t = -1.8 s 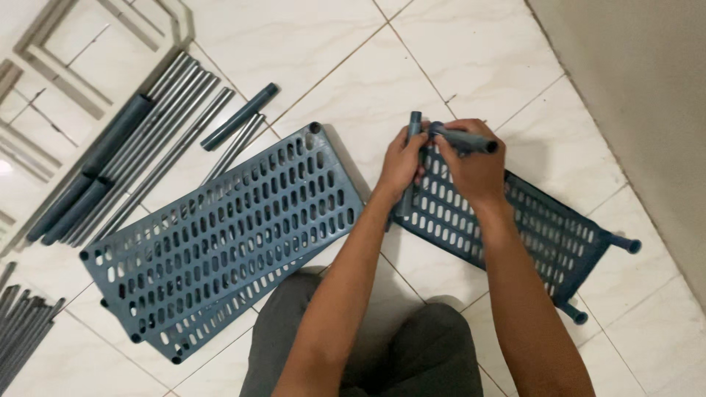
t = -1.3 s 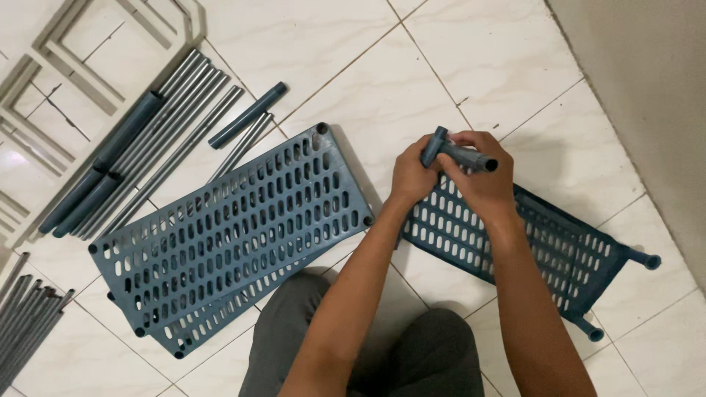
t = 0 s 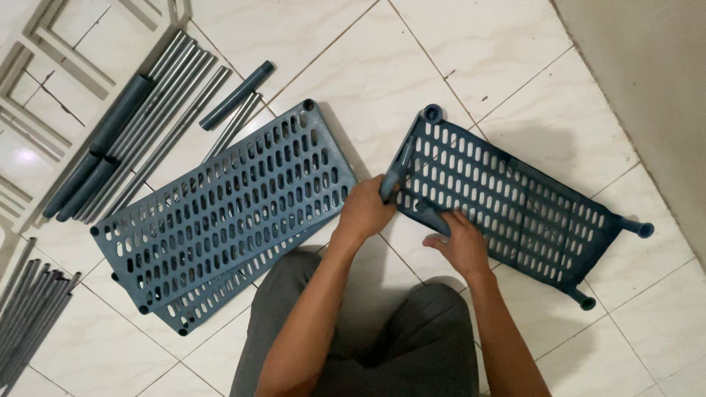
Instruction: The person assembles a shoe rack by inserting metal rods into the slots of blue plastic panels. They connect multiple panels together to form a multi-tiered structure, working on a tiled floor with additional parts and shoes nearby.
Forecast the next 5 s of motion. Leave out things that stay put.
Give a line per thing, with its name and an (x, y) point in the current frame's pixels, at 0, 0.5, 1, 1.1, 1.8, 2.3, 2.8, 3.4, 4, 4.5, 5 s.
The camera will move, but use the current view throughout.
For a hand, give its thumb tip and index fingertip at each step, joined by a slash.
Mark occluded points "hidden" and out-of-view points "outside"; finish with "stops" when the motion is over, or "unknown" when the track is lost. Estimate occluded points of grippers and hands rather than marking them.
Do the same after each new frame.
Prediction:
blue slotted shelf panel with feet: (502, 204) (496, 209) (481, 198) (481, 198) (482, 195) (498, 204) (502, 206) (486, 215) (492, 208) (482, 210) (481, 205)
blue plastic tube: (436, 221) (439, 233) (507, 183) (505, 171) (435, 227) (475, 242) (511, 212) (506, 160) (513, 134) (444, 160) (448, 132)
blue plastic tube: (392, 182) (383, 180) (347, 99) (345, 91) (364, 97) (363, 122) (379, 171) (400, 133) (389, 139) stops
blue plastic tube: (404, 157) (382, 136) (358, 115) (351, 105) (372, 77) (371, 94) stops
blue plastic tube: hidden hidden (500, 171) (502, 162) (503, 132) stops
left hand: (391, 203)/(392, 184) (401, 178)/(397, 176) (372, 102)/(356, 112) (363, 89)/(344, 95) (391, 98)/(359, 83) (387, 142)/(387, 131) (407, 181)/(402, 122) (421, 135)/(406, 144) (406, 138)/(408, 127) (409, 133)/(414, 122) (409, 133)/(414, 123)
right hand: (427, 237)/(441, 216) (422, 236)/(432, 224) (499, 187)/(509, 166) (499, 179)/(508, 157) (430, 235)/(441, 213) (488, 251)/(486, 231) (528, 214)/(521, 188) (495, 171)/(500, 168) (497, 161)/(521, 125) (464, 180)/(439, 147) (450, 142)/(437, 126)

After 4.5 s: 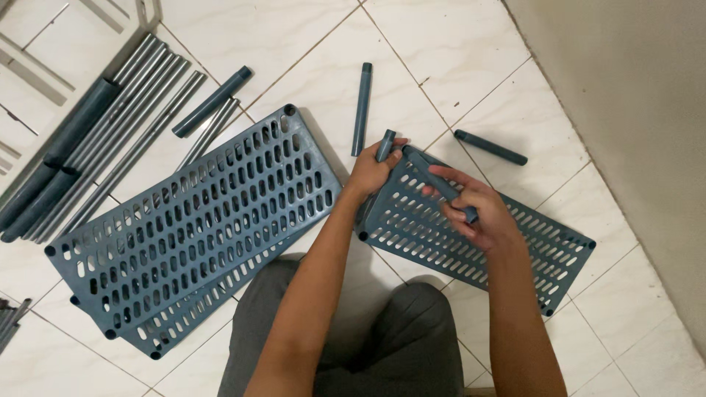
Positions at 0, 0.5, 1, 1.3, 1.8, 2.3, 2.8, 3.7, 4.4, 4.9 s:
blue slotted shelf panel with feet: (472, 228) (471, 224) (471, 225) (467, 225) (478, 218) (489, 217) (489, 217) (472, 217) (475, 212) (479, 211)
blue plastic tube: (440, 184) (446, 158) (427, 155) (427, 153) (442, 135) (448, 118) stops
blue plastic tube: (382, 157) (383, 158) (383, 155) (383, 155) (395, 143) (395, 169) (413, 205) (406, 209) (392, 197) (392, 204)
left hand: (400, 153)/(405, 143) (401, 154)/(405, 143) (402, 153)/(405, 143) (399, 151)/(402, 141) (412, 145)/(400, 131) (391, 133)/(396, 124) (393, 186)/(395, 183) (373, 204)/(375, 182) stops
right hand: (460, 203)/(434, 170) (447, 167)/(432, 151) (417, 153)/(414, 150) (416, 152)/(414, 149) (436, 130)/(432, 128) (440, 150)/(469, 129) (427, 224)/(428, 204) (405, 213)/(411, 208) (383, 200)/(393, 195) (380, 207)/(392, 199)

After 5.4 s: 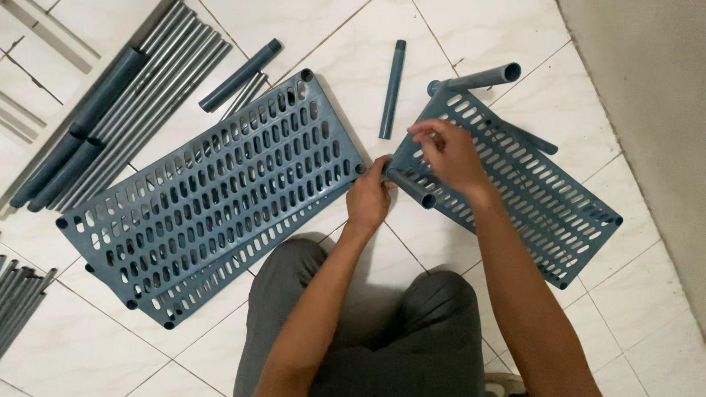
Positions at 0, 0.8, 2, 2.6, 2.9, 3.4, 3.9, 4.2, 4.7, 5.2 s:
blue slotted shelf panel with feet: (507, 187) (514, 179) (488, 171) (464, 147) (450, 119) (460, 112) stops
blue plastic tube: (410, 187) (401, 187) outside stops
blue plastic tube: (393, 89) (399, 92) (528, 260) (543, 277) (557, 263) (577, 236) (611, 235) (616, 231) (640, 240) (676, 230)
blue plastic tube: (524, 136) (524, 136) (524, 136) (524, 136) (524, 136) (524, 136) (524, 136) (524, 136) (524, 136) (503, 153)
left hand: (390, 182)/(388, 158) (389, 190)/(405, 160) (462, 224)/(470, 187) (448, 224)/(465, 189) (445, 205)/(459, 155) (466, 208)/(476, 152) stops
right hand: (418, 136)/(409, 128) (382, 140)/(399, 96) (523, 259)/(532, 258) (523, 270)/(531, 267) (534, 252)/(540, 252) (545, 221)/(548, 224) (552, 208)/(557, 212) (540, 201)/(554, 206) (541, 201)/(556, 204) (522, 204)/(537, 180)

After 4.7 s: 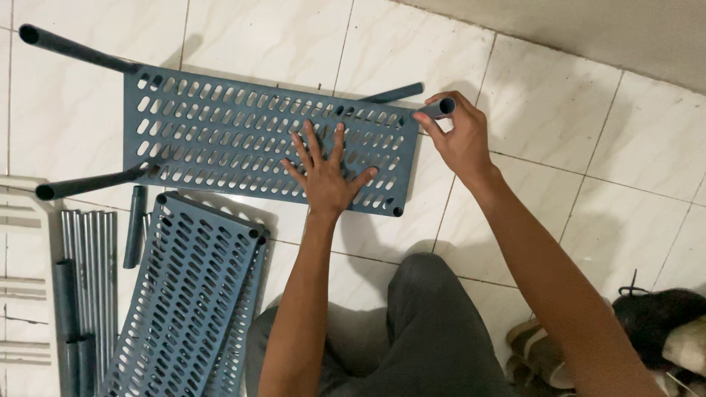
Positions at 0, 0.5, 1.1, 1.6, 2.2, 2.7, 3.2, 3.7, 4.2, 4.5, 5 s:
blue slotted shelf panel with feet: (270, 139) (270, 139) (270, 139) (265, 122) (257, 119) (260, 127) (260, 127) (233, 180) (140, 271) stops
blue slotted shelf panel: (185, 303) (185, 303) (185, 303) (185, 303) (185, 303) (185, 303) (185, 303) (185, 303) (182, 352) (179, 351) (162, 357)
blue plastic tube: (432, 110) (417, 89) stops
blue plastic tube: (381, 98) (381, 95) (425, 98) (470, 170) (444, 184) (419, 181) (414, 177) (394, 189) (359, 213) stops
left hand: (379, 173)/(339, 127) (379, 175)/(339, 126) (375, 167)/(333, 123) (385, 190)/(346, 128) (384, 185)/(345, 124) (383, 182)/(342, 123) (350, 196)/(333, 171) (255, 312)/(237, 304) (253, 337)/(236, 327) (249, 340)/(234, 334) (228, 359)/(212, 358)
right hand: (416, 116)/(430, 104) (437, 115)/(421, 88) (439, 118)/(450, 111) (494, 164)/(501, 157) (444, 185)/(459, 174) (412, 186)/(421, 173) (408, 178)/(415, 166) (383, 188)/(395, 174) (268, 264)/(260, 247) (245, 243)/(247, 226) (236, 230)/(241, 227)

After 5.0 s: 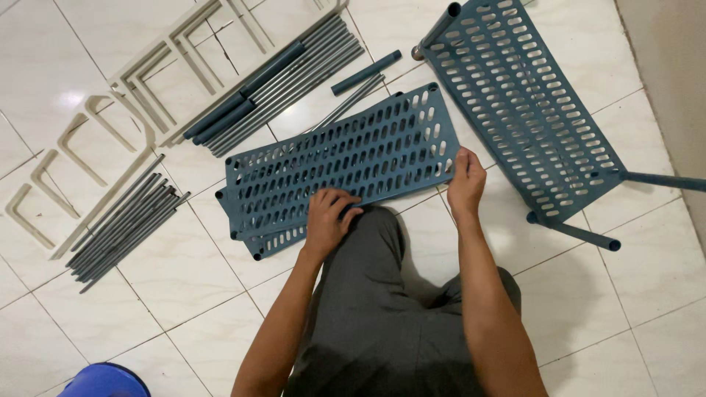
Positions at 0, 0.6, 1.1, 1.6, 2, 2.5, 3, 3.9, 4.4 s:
blue slotted shelf panel: (344, 162) (398, 192) (542, 206) (621, 189) (604, 189) (608, 180) (603, 181) stops
blue plastic tube: (439, 29) (439, 29) (439, 29) (439, 29) (439, 29) (433, 89) (433, 130) (439, 136) (437, 136)
left hand: (359, 211)/(356, 200) (307, 241)/(318, 230) (414, 210)/(417, 182) (505, 165)/(506, 139) (478, 126)/(478, 103) (434, 78)/(449, 76) (438, 132)/(454, 119) (456, 137)/(451, 124) (440, 147)/(445, 119)
right hand: (462, 151)/(454, 149) (563, 219)/(544, 207) (682, 314)/(680, 303) (578, 121)/(628, 72) (597, 22)/outside (602, 18)/(600, 6) (590, 28)/(587, 23) (449, 106)/(459, 107) (448, 106)/(460, 93)

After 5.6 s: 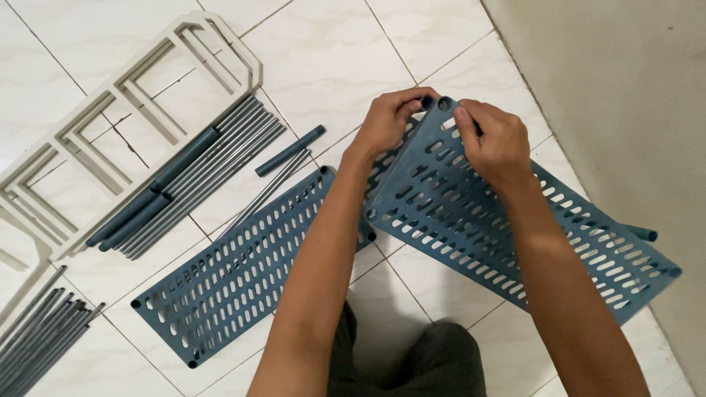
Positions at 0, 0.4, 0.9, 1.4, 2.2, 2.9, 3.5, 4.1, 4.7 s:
blue slotted shelf panel: (513, 215) (515, 218) (513, 218) (505, 218) (500, 214) (503, 209) (511, 207) (485, 207) (454, 201)
blue plastic tube: (623, 230) (623, 230) (623, 230) (623, 230) (623, 230) (623, 230) (623, 230) (678, 241) hidden
left hand: (422, 104)/(436, 95) (419, 103)/(434, 92) (424, 109)/(441, 95) (426, 111)/(440, 98) (431, 113)/(445, 100) (448, 97)/(448, 94) (432, 79)/(422, 88) (419, 54)/(406, 65) (542, 178)/(552, 167)
right hand: (458, 107)/(460, 104) (453, 105)/(454, 104) (461, 111)/(459, 111) (463, 112)/(460, 110) (466, 111)/(467, 112) (454, 107)/(457, 114) (564, 160)/(565, 159) (588, 203)/(592, 200) (594, 233)/(587, 227)

